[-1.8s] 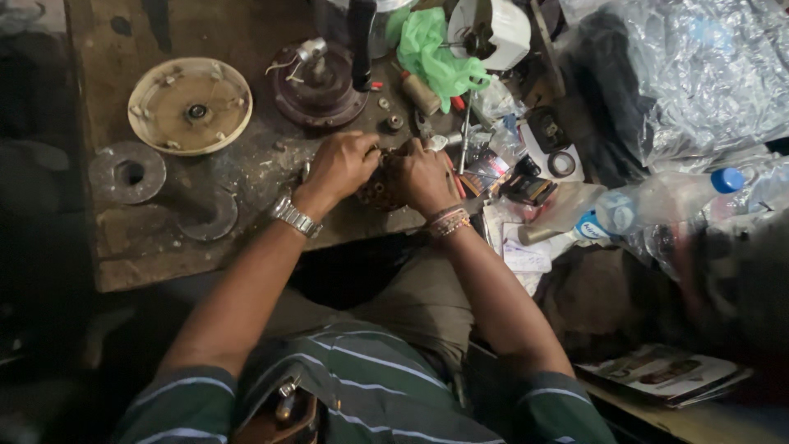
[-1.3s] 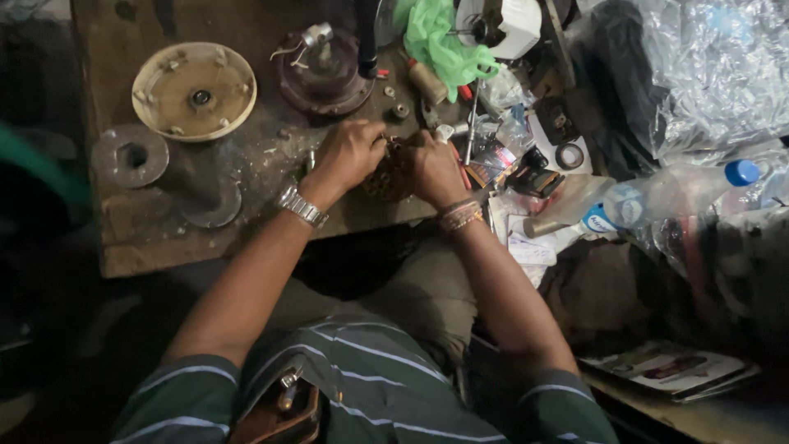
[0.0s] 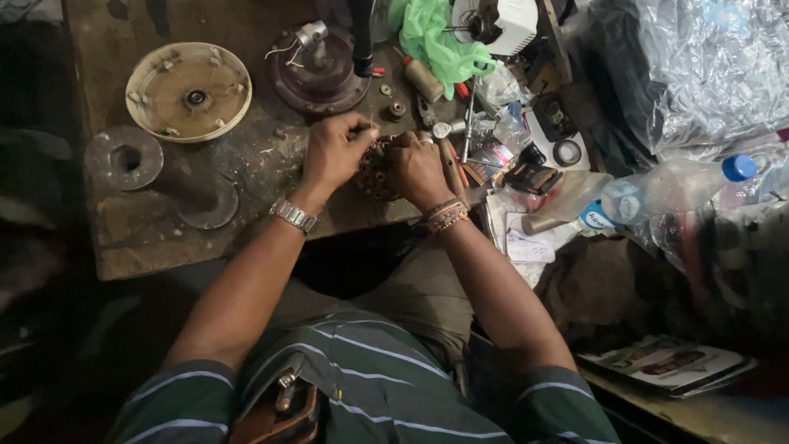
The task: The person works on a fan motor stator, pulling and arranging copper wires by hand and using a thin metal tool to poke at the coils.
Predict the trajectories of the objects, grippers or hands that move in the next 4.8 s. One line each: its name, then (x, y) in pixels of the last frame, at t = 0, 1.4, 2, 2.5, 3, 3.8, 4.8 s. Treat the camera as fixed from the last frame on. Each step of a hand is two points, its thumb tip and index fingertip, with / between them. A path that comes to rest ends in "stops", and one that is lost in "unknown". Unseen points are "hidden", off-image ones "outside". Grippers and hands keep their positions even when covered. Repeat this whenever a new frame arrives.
left hand: (375, 132)/(372, 128) (374, 153)/(378, 144) (380, 145)/(381, 136) (379, 137)/(378, 128) (377, 141)/(379, 131) (381, 143)/(373, 136) (379, 145)/(371, 141)

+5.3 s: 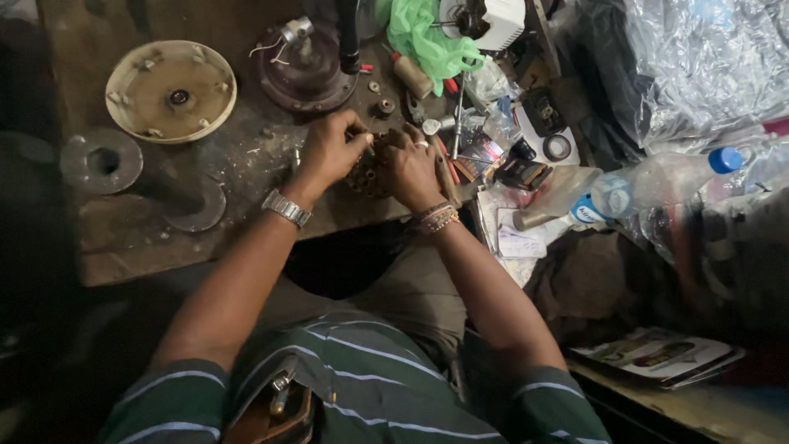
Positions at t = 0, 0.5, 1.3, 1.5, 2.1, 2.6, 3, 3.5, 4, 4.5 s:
copper-wound fan motor stator: (375, 166) (374, 166) (377, 169) (376, 167) (379, 169) (380, 167) (393, 170) (394, 172) (387, 173) (388, 173)
thin whitish wire strand: hidden hidden (323, 96) (309, 111) (353, 135) (361, 130) (392, 140) (384, 136) (373, 129) (382, 132)
left hand: (371, 135)/(361, 131) (367, 116)/(360, 110) (326, 90)/(322, 85) (311, 111)/(306, 105) (356, 149)/(370, 136) (366, 145)/(369, 138) (395, 157)/(398, 149) (390, 154)/(392, 145) (379, 148)/(378, 140) (387, 149)/(388, 143)
right hand: (378, 168)/(377, 149) (379, 170)/(381, 149) (392, 172)/(396, 145) (419, 166)/(424, 154) (384, 172)/(381, 153) (390, 169)/(395, 166) (400, 170)/(400, 160) (388, 178)/(391, 158) (392, 177)/(388, 162) (392, 167)/(391, 153)

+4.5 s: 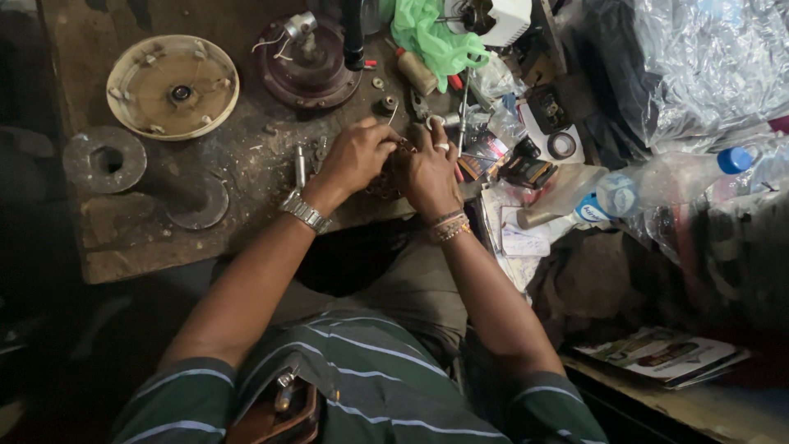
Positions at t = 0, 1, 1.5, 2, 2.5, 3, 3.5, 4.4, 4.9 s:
thin whitish wire strand: (387, 127) (381, 127) (384, 127) (385, 129) (385, 129) (386, 130) (385, 130) (384, 131) (374, 185)
left hand: (392, 145)/(393, 139) (388, 145)/(387, 138) (388, 147)/(388, 137) (389, 147)/(389, 139) (389, 147)/(389, 138) (389, 147)/(389, 138) (389, 148)/(388, 137) (390, 150)/(390, 139) (381, 179)/(384, 170)
right hand: (397, 163)/(396, 148) (402, 172)/(397, 160) (407, 174)/(402, 170) (409, 176)/(412, 173) (409, 168)/(399, 152) (405, 174)/(405, 168) (412, 171)/(400, 158) (426, 170)/(413, 164) (412, 178)/(414, 165)

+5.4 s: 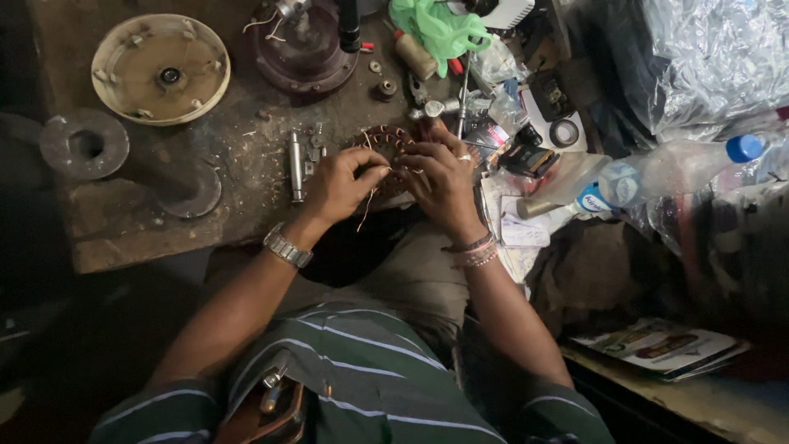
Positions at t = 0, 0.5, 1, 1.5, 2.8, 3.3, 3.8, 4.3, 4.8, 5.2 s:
thin whitish wire strand: (376, 174) (381, 169) (388, 165) (399, 151) (382, 136) (338, 131) (359, 149) (368, 134) (342, 145) (337, 146)
left hand: (385, 169)/(383, 164) (392, 163)/(391, 156) (397, 160)/(398, 153) (395, 158)/(399, 147) (392, 148)/(391, 129) (332, 120)/(330, 113) (357, 137)/(353, 129) (366, 125)/(362, 117) (334, 140)/(333, 140) (331, 142)/(330, 138)
right hand: (403, 174)/(405, 160) (404, 164)/(404, 151) (409, 163)/(410, 140) (408, 165)/(407, 155) (411, 166)/(411, 153) (420, 169)/(429, 160) (404, 167)/(405, 155) (404, 162)/(405, 163) (424, 159)/(424, 151) (439, 156)/(436, 150)

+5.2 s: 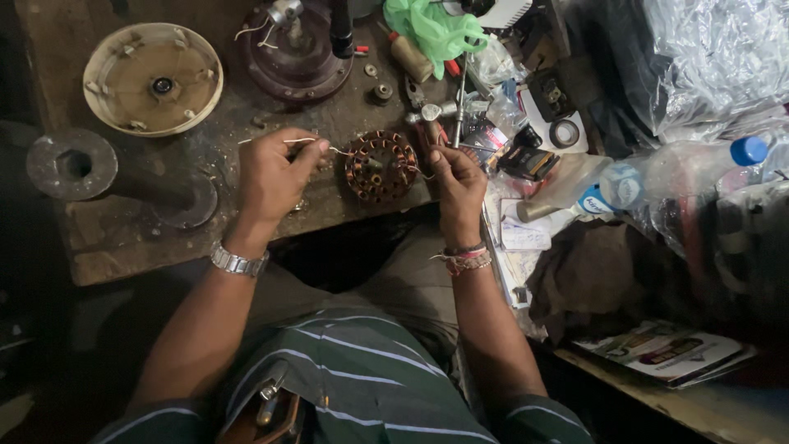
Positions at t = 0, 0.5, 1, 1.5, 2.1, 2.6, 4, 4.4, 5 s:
thin whitish wire strand: (330, 148) (363, 159) (359, 155) (361, 154) (359, 149) stops
left hand: (323, 145)/(323, 141) (368, 160)/(361, 155) (362, 155)/(358, 153) (363, 154)/(364, 149) (364, 152)/(364, 150) stops
right hand: (435, 156)/(432, 149) (422, 158)/(425, 149) (429, 164)/(431, 152) (411, 179)/(413, 173) (408, 181)/(406, 171) (420, 177)/(414, 171) (390, 175)/(408, 178) (391, 177)/(410, 175) (392, 174)/(396, 168)

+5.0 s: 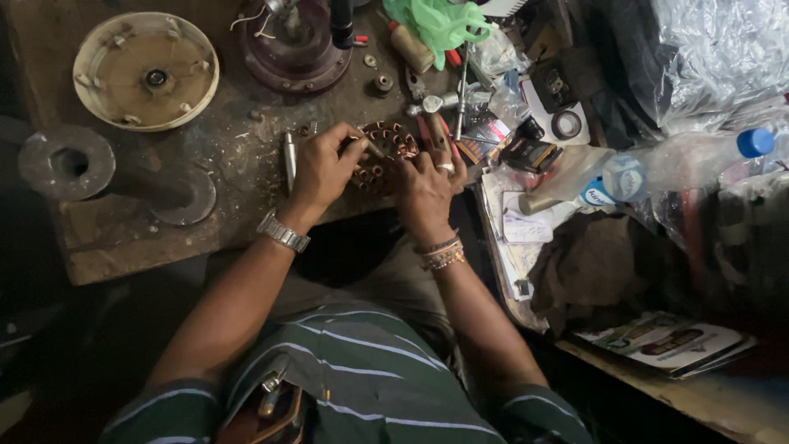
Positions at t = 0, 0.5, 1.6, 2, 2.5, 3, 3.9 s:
left hand: (366, 140)/(364, 140) (364, 134)/(359, 138) (397, 136)/(391, 131) (392, 132)/(385, 125) (389, 129)/(382, 124) (384, 124)/(372, 120) (389, 134)/(383, 128)
right hand: (395, 168)/(398, 161) (393, 160)/(380, 142) (401, 153)/(412, 148) (397, 156)/(395, 140) (393, 163)/(394, 145) (393, 162)/(391, 139) (400, 143)/(402, 123)

